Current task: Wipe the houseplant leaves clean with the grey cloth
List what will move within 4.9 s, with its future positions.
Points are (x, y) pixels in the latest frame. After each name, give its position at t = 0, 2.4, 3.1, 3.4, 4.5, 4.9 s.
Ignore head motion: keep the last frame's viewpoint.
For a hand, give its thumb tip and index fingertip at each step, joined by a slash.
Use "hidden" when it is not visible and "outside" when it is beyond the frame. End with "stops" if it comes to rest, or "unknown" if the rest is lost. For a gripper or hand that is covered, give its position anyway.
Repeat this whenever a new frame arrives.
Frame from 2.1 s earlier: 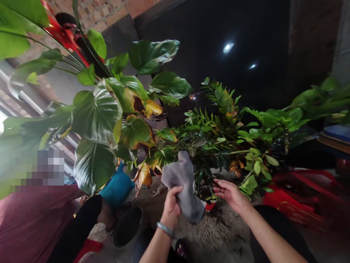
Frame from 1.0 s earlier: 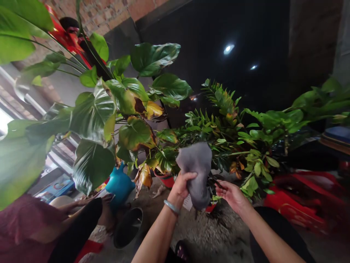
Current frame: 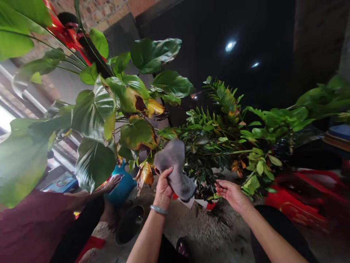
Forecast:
grey cloth: (176, 167) (194, 191) (213, 189) (202, 162) (174, 170) (170, 175)
left hand: (173, 171)/(171, 168) (193, 198)/(190, 191) (208, 192)/(208, 181) (200, 167)/(198, 158) (174, 175)/(171, 172) (169, 183)/(165, 176)
right hand: (217, 184)/(217, 181) (220, 182)/(219, 180) (222, 182)/(225, 184) (222, 181)/(220, 180) stops

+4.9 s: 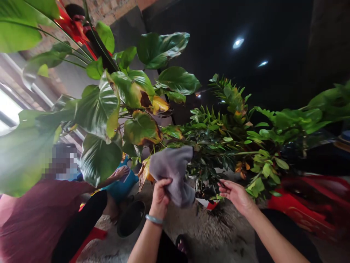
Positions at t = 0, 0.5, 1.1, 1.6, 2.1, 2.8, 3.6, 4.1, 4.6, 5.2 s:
grey cloth: (173, 173) (177, 172) (182, 171) (209, 185) (213, 191) (194, 166) (181, 177) (174, 167) (169, 171) (178, 163)
right hand: (223, 184)/(221, 181) (223, 184)/(221, 180) (224, 184)/(221, 180) (222, 188)/(223, 187) (225, 188)/(227, 187) (222, 189)/(219, 182) stops

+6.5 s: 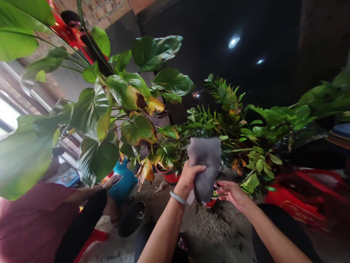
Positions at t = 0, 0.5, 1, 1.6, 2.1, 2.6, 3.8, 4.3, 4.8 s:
grey cloth: (206, 164) (197, 150) (180, 160) (167, 167) (170, 175) (172, 184) (182, 161) (210, 180) (224, 188)
left hand: (205, 171)/(203, 163) (196, 160)/(194, 153) (178, 170)/(176, 162) (167, 174)/(164, 169) unknown
right hand: (218, 189)/(216, 183) (218, 188)/(215, 181) (218, 187)/(216, 181) (218, 185)/(216, 181) (218, 184)/(217, 181) (219, 184)/(216, 180) (219, 184)/(216, 179) (221, 185)/(222, 185) (224, 181)/(219, 176)

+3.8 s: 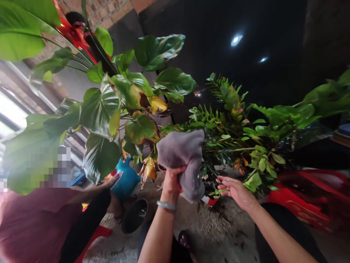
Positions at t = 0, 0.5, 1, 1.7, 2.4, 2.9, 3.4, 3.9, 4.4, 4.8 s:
grey cloth: (185, 159) (212, 178) (226, 186) (220, 180) (224, 190) (202, 171) (186, 166) (174, 162) (171, 164) (183, 191)
left hand: (188, 168)/(184, 160) (209, 187)/(208, 175) (226, 193)/(219, 182) (220, 187)/(212, 175) (224, 194)/(216, 182) (203, 179)/(198, 170) unknown
right hand: (221, 182)/(218, 178) (222, 183)/(224, 183) (225, 179)/(221, 174) (226, 185)/(224, 181) (227, 176)/(220, 174) (224, 186)/(220, 179) stops

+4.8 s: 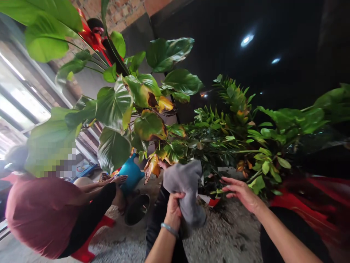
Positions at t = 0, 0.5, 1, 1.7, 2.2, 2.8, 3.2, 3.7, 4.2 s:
grey cloth: (185, 188) (196, 197) (206, 187) (212, 190) (208, 184) (199, 201) (184, 166) (179, 157) (180, 162)
left hand: (186, 201)/(186, 195) (191, 198)/(191, 190) (202, 189)/(201, 178) (209, 192)/(209, 182) (207, 187)/(207, 178) (194, 207)/(193, 197) (181, 169)/(180, 166) (178, 159)/(177, 159) (179, 166)/(177, 167)
right hand: (226, 186)/(222, 180) (227, 187)/(222, 179) (227, 186)/(223, 182) (229, 193)/(225, 187) (227, 192)/(221, 183) (227, 189)/(220, 180) stops

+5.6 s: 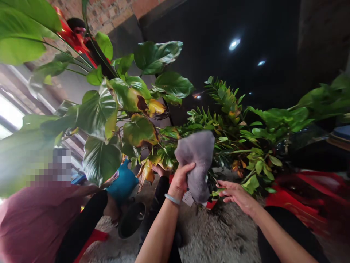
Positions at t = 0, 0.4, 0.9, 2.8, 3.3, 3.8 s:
grey cloth: (197, 161) (199, 173) (207, 198) hidden (193, 220) (200, 219)
left hand: (196, 166)/(194, 160) (194, 177)/(195, 168) (204, 201)/(204, 190) unknown
right hand: (221, 192)/(215, 183) (221, 193)/(216, 186) (221, 196)/(221, 194) (221, 193)/(216, 184) stops

